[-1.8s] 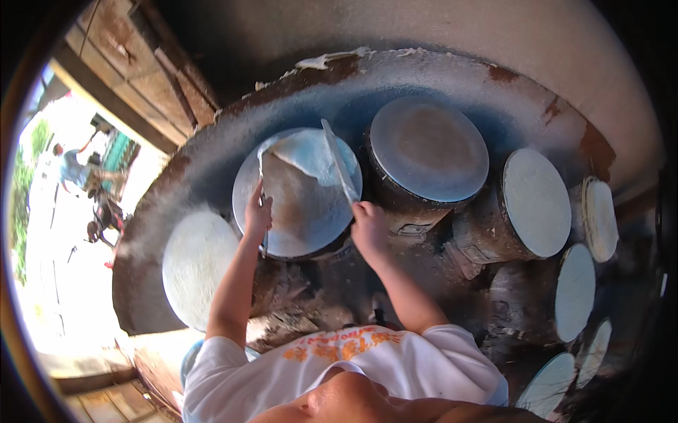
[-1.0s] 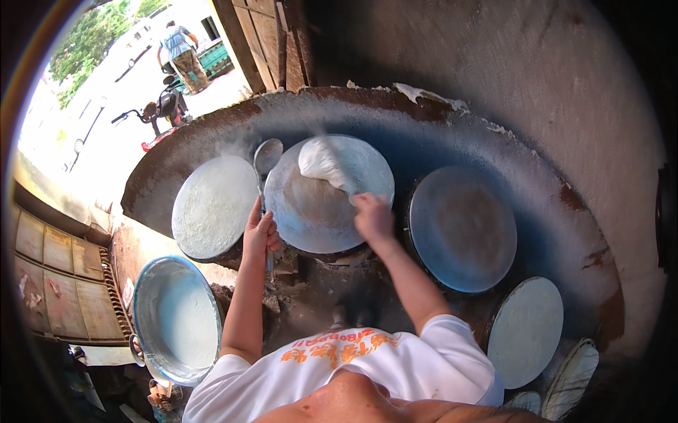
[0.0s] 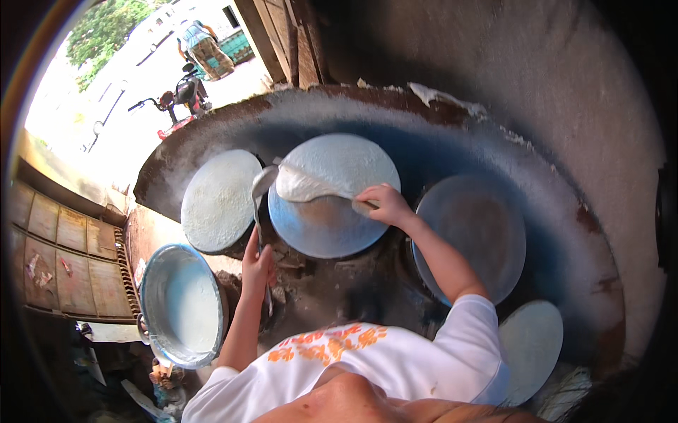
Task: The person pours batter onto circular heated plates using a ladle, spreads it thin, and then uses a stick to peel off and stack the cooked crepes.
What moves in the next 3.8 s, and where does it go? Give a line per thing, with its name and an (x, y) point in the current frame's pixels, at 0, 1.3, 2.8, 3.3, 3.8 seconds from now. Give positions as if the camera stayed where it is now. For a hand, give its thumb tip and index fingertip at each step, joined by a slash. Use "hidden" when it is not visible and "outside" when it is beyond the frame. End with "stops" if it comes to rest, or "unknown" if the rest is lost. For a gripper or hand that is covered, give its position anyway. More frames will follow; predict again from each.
metal ladle: (257, 224) (268, 257) (271, 238) (303, 215) (306, 235)
long flat wooden spreader stick: (328, 186) (341, 236) (359, 276) (368, 238) (357, 263)
left hand: (272, 246)/(260, 226) (275, 288)/(264, 261) (276, 273)/(276, 235) (304, 218)/(306, 209) (308, 231)/(299, 243)
right hand: (371, 204)/(360, 197) (381, 261)/(372, 254) (359, 301)/(361, 290) (384, 280)/(388, 269) (353, 300)/(351, 298)

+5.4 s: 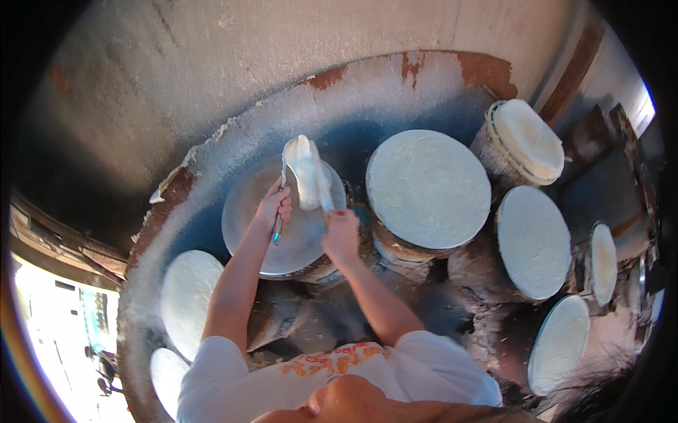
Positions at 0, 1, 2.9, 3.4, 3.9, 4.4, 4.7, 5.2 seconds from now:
metal ladle: (283, 182) (255, 203) (294, 295) (271, 317) (242, 263) (177, 321) (158, 356) (164, 343)
long flat wooden spreader stick: (323, 188) (315, 197) (279, 223) (288, 235) (303, 211) (243, 282) (294, 289) (326, 291)
left hand: (290, 186)/(290, 172) (255, 235)/(256, 221) (318, 332)/(299, 312) (297, 336)/(273, 322) (248, 286)/(260, 307) (212, 368)/(184, 321) (202, 392)/(163, 352) (220, 379)/(177, 353)
right hand: (338, 231)/(338, 211) (337, 227)/(329, 214) (318, 209)/(304, 209) (338, 206)/(320, 208) (350, 211)/(337, 207) (260, 296)/(261, 290) (300, 309)/(302, 300) (335, 315)/(335, 301)

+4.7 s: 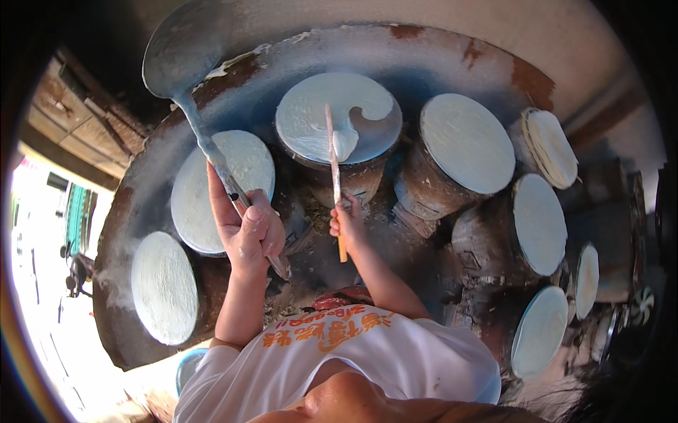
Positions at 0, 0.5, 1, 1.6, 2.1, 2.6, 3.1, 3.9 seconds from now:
metal ladle: (212, 153) (220, 151) (315, 98) (362, 92) (348, 74) (337, 108) (348, 136) hidden
long flat wooden spreader stick: (336, 182) (365, 192) (365, 183) (384, 118) (401, 130) (382, 139) (372, 144) (285, 272)
left hand: (255, 209)/(212, 161) (269, 214)/(222, 175) (356, 166)/(322, 122) (383, 148)/(362, 109) (354, 88)/(346, 72) (339, 105)/(334, 111) (345, 136)/(340, 149) (235, 377)/(239, 382)
right hand: (336, 202)/(339, 196) (368, 218)/(368, 207) (399, 190)/(392, 183) (401, 131)/(400, 123) (409, 162)/(407, 151) (410, 166)/(406, 156) (387, 166)/(388, 153) (325, 303)/(320, 289)

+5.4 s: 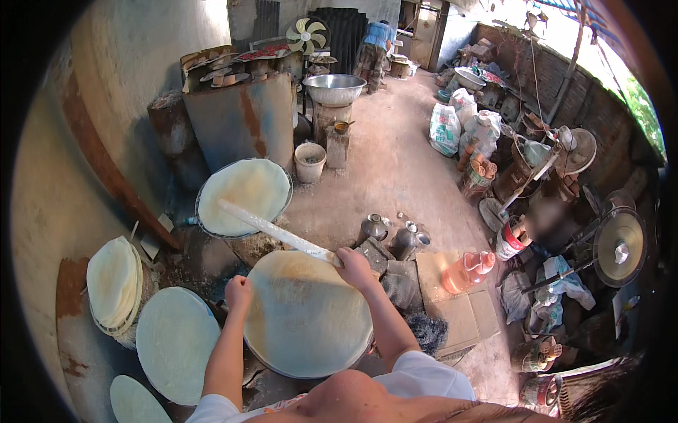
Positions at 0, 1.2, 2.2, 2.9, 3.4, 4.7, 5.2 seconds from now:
long flat wooden spreader stick: (284, 236) (296, 132) (165, 379) hidden outside hidden hidden
thin round cooked crepe: (308, 314) (220, 172) (232, 204) stops
left hand: (248, 281)/(245, 281) (183, 208)/(181, 207) outside outside outside unknown
right hand: (337, 265)/(339, 258) (281, 171)/(277, 168) (230, 394)/(233, 395) outside outside unknown

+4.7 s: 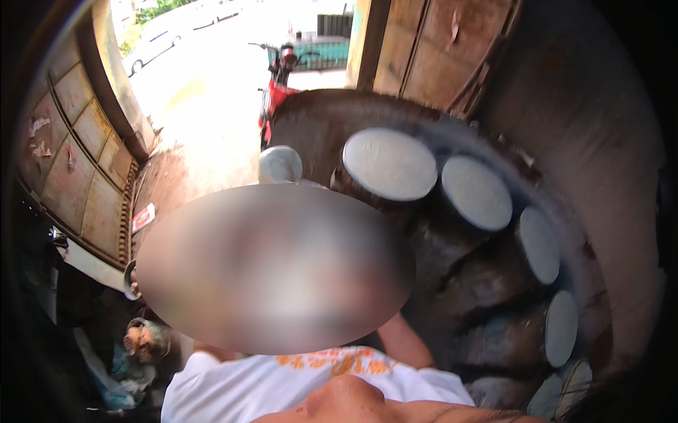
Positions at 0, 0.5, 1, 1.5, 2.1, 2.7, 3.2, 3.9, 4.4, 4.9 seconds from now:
metal ladle: (275, 174) (262, 179) (271, 167) (451, 242) outside outside outside outside outside outside
long flat wooden spreader stick: hidden (336, 222) (354, 208) (445, 307) outside outside outside outside stops
left hand: (275, 206)/(267, 221) (251, 191)/(244, 207) (260, 182)/(264, 193) (448, 238)/(443, 241) outside outside outside outside outside outside
right hand: (351, 265)/(343, 252) (359, 267)/(349, 252) (375, 267)/(365, 247) (439, 338)/(439, 323) outside outside outside outside outside outside

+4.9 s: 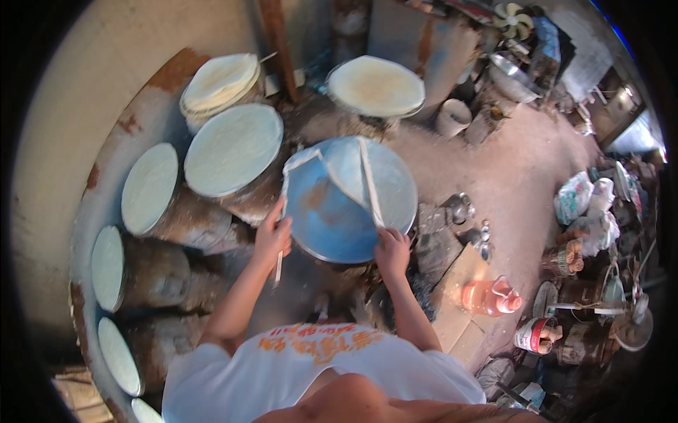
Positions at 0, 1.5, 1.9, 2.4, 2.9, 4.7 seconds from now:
metal ladle: (284, 206) (243, 236) (262, 242) (276, 250) (195, 236) (332, 236)
long flat wooden spreader stick: (371, 190) (337, 209) (355, 210) (354, 235) (293, 234) (397, 242)
left hand: (289, 223)/(284, 201) (256, 255)/(246, 235) (269, 262)/(261, 243) (277, 262)/(272, 240) (195, 252)/(201, 227) (336, 231)/(334, 229)
right hand: (383, 240)/(381, 226) (381, 222)/(377, 215) (398, 227)/(391, 218) (395, 270)/(387, 260) (283, 251)/(290, 245) (402, 281)/(406, 266)

